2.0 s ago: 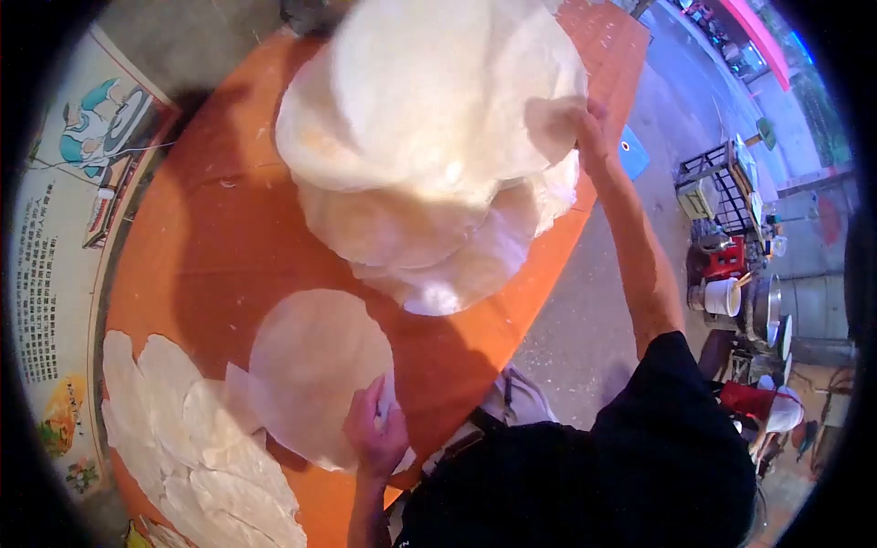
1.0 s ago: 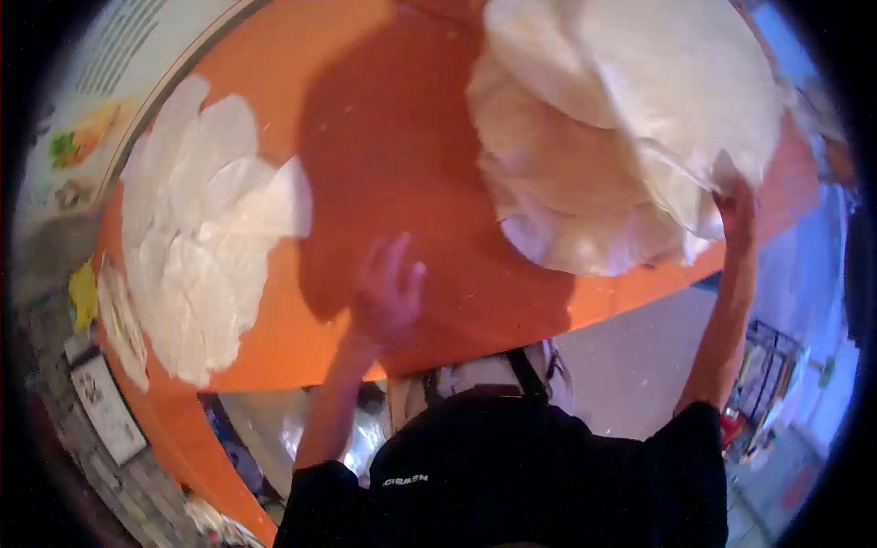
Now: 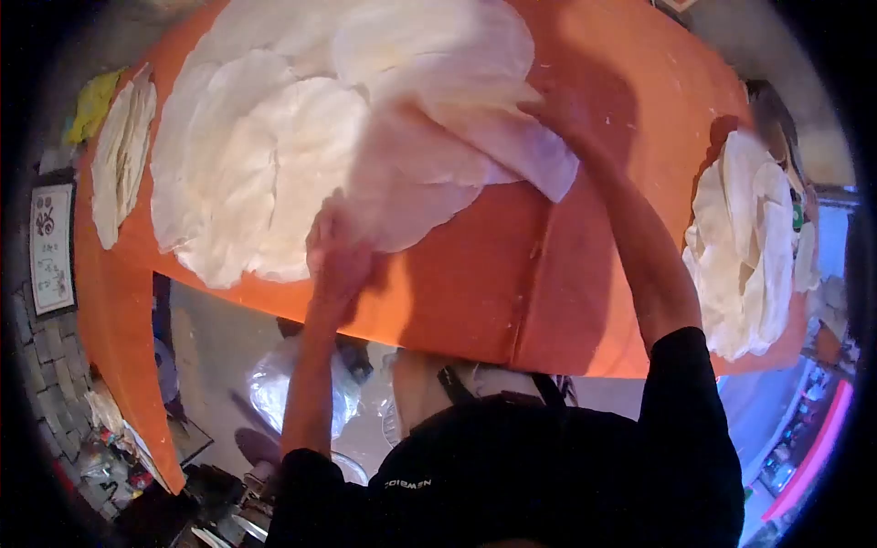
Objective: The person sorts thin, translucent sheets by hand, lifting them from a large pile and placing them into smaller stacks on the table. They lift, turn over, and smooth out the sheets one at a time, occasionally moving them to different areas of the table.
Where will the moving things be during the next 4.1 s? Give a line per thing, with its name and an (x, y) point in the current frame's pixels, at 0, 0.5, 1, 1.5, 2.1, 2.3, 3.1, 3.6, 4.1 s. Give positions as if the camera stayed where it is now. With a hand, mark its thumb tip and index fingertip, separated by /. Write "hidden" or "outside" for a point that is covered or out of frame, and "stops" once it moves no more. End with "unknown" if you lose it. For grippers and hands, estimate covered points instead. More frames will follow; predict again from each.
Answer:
thin round translucent sheet: (473, 123) (404, 56) (398, 94) (722, 156) (773, 267) (773, 267) hidden hidden hidden
thin round translucent sheet: (302, 171) (302, 171) (302, 171) (276, 150) (581, 259) (608, 260) (754, 255) stops
thin round translucent sheet: (425, 199) (425, 199) (425, 199) (425, 199) (425, 199) (425, 199) (425, 199) (399, 166) (415, 188)
left hand: (362, 235)/(348, 209) (331, 236)/(327, 230) (348, 260)/(337, 233) (275, 228)/(279, 222) (605, 342)/(615, 335) (628, 339)/(641, 326) (508, 223)/(505, 193) (456, 210)/(452, 198) (474, 262)/(474, 257)
right hand: (524, 106)/(529, 95) outside (407, 99)/(420, 108) (796, 230)/(791, 220) (643, 271)/(641, 249) (664, 275)/(672, 245) (750, 344)/(752, 343) (554, 145)/(544, 145) (473, 49)/(471, 50)

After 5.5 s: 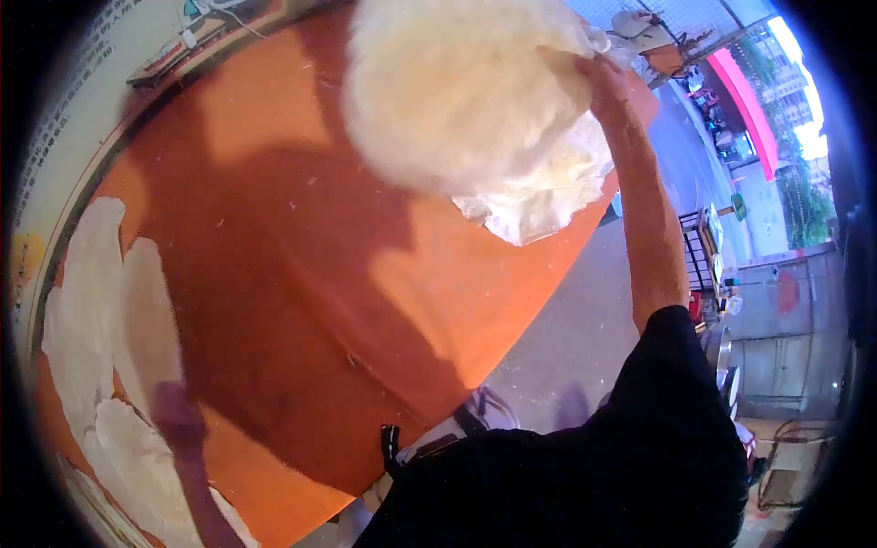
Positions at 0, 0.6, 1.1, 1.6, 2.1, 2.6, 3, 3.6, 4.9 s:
thin round translucent sheet: (463, 89) (529, 111) hidden hidden hidden hidden hidden hidden hidden
thin round translucent sheet: (148, 326) (451, 275) (503, 91) (414, 165) (414, 165) hidden hidden hidden hidden
thin round translucent sheet: (144, 459) (144, 459) (144, 459) (159, 485) (260, 360) (414, 152) (481, 126) (481, 126) hidden
thin round translucent sheet: hidden hidden hidden hidden (238, 487) (262, 445) (267, 434) (282, 417) (519, 88)
left hand: (176, 391)/(174, 390) (448, 377)/(436, 368) (202, 459)/(190, 462) (177, 476)/(164, 472) (310, 443)/(287, 425) (340, 428)/(330, 426) (303, 421)/(304, 424) (260, 484)/(243, 469) (409, 317)/(395, 304)
right hand: (580, 61)/(575, 52) (458, 212)/(448, 205) (551, 168)/(541, 162) (366, 324)/(366, 311) (279, 386)/(279, 380) (460, 107)/(456, 98) (363, 338)/(356, 309) (311, 329)/(310, 319) (582, 77)/(575, 73)

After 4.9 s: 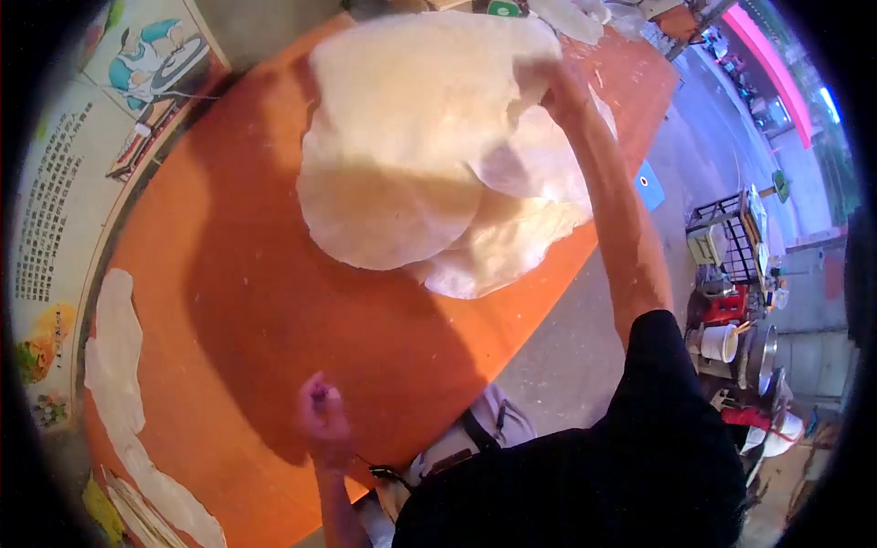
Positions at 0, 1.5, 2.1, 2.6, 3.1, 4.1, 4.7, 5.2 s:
thin round translucent sheet: (432, 110) (303, 255) (303, 255) (303, 255) (303, 255) hidden hidden hidden
thin round translucent sheet: (178, 507) (220, 477) (230, 432) (245, 424) (240, 404) (394, 162) stops
thin round translucent sheet: hidden (149, 509) (150, 493) (149, 490) (231, 428) (420, 107) stops
thin round translucent sheet: hidden (120, 407) (120, 407) (120, 407) (120, 407) (120, 407) (111, 346) (129, 386)
left hand: (331, 390)/(321, 377) (243, 496)/(243, 496) (178, 488)/(179, 490) (178, 488)/(175, 485) (242, 478)/(236, 468) (215, 438)/(211, 432) (137, 382)/(131, 378) (188, 416)/(183, 412)
right hand: (531, 65)/(524, 62) (230, 455)/(242, 450) (264, 409)/(255, 368) (284, 413)/(290, 401) (255, 419)/(262, 409) (451, 207)/(473, 189) (315, 342)/(306, 315) (311, 343)/(304, 318)

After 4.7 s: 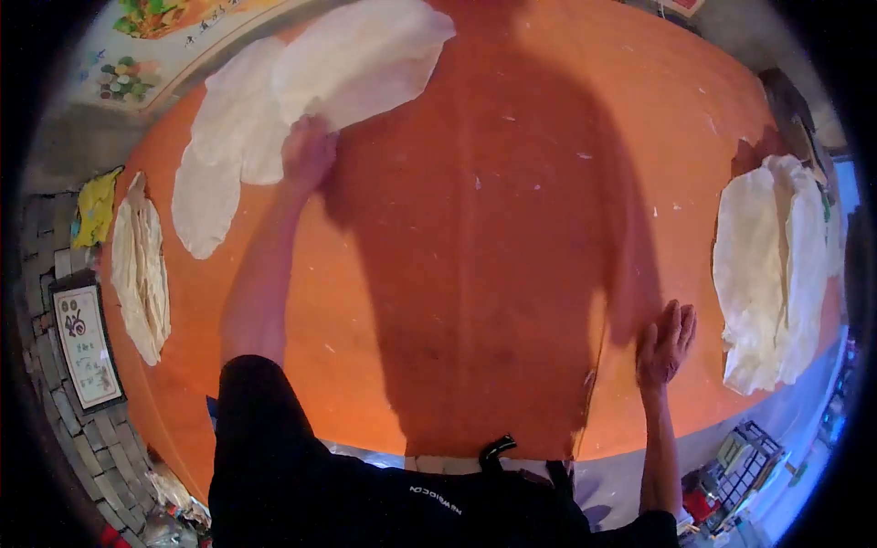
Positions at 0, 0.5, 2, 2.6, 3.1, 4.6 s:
thin round translucent sheet: (363, 62) (436, 154) (557, 219) (553, 219) (556, 220) (827, 279)
thin round translucent sheet: hidden (340, 207) (773, 300) stops
thin round translucent sheet: (247, 103) (247, 103) (246, 93) (242, 98) (243, 102) (569, 300)
thin round translucent sheet: (206, 199) (206, 199) (206, 199) (206, 199) (206, 199) (554, 441)
left hand: (329, 132)/(323, 121) (438, 260)/(441, 251) (248, 143)/(239, 139) (242, 138)/(238, 132) (224, 153)/(222, 156) (606, 413)/(616, 396)
right hand: (655, 326)/(677, 304) (654, 324)/(673, 303) (565, 327)/(586, 314) (561, 324)/(577, 310) (563, 326)/(578, 313) (830, 321)/(834, 324)

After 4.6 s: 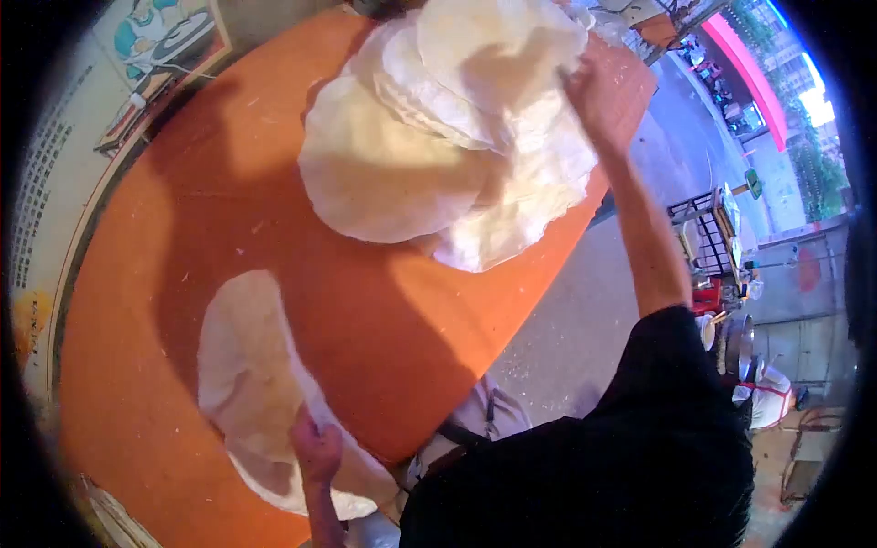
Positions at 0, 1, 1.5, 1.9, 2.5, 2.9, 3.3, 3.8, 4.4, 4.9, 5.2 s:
thin round translucent sheet: (260, 363) (399, 180) (460, 138) (460, 138) (460, 138) hidden hidden hidden hidden hidden hidden
thin round translucent sheet: (302, 473) (369, 416) (357, 404) (368, 405) (366, 407) (515, 89) (532, 82) (482, 94) (482, 94) hidden hidden
left hand: (328, 423)/(323, 404) (415, 433)/(401, 413) (315, 452)/(292, 452) (315, 457)/(280, 464) (305, 461)/(278, 457) (346, 386)/(313, 392) (352, 362)/(319, 368) (351, 353)/(318, 359) (375, 382)/(345, 382) (467, 521)/(466, 521) (471, 501)/(476, 494)
right hand: (556, 70)/(570, 65) (507, 133)/(499, 132) (493, 261)/(490, 249) (406, 368)/(401, 350) (392, 350)/(383, 337) (583, 96)/(581, 101) (592, 96)/(609, 80) (523, 119)/(535, 92) (367, 314)/(341, 283) (341, 398)/(309, 369) (330, 415)/(298, 389)

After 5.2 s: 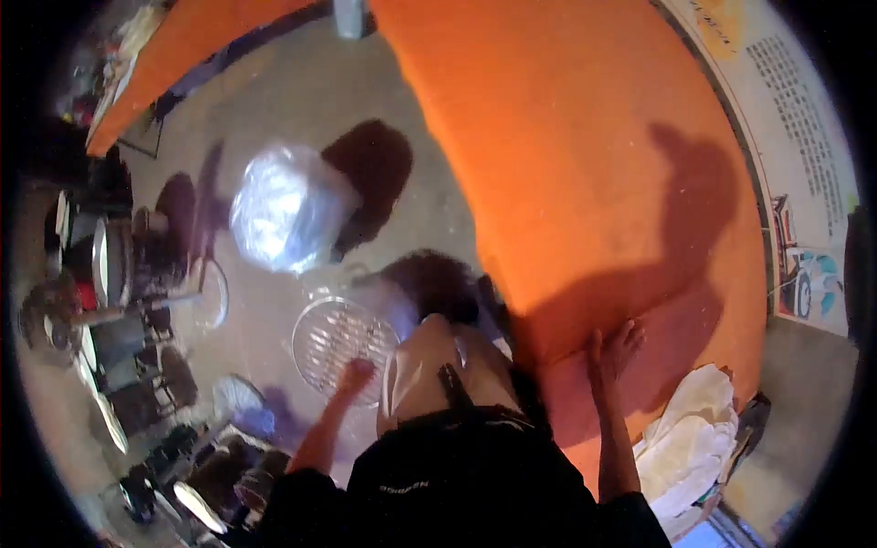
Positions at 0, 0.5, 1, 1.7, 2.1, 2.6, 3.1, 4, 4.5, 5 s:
left hand: (370, 367)/(374, 373) (330, 290)/(328, 292) (277, 107)/(281, 106) outside outside outside outside outside outside outside
right hand: (596, 332)/(627, 319) (504, 107)/(531, 95) (500, 103)/(527, 85) (513, 50)/(540, 56) outside outside outside outside outside outside

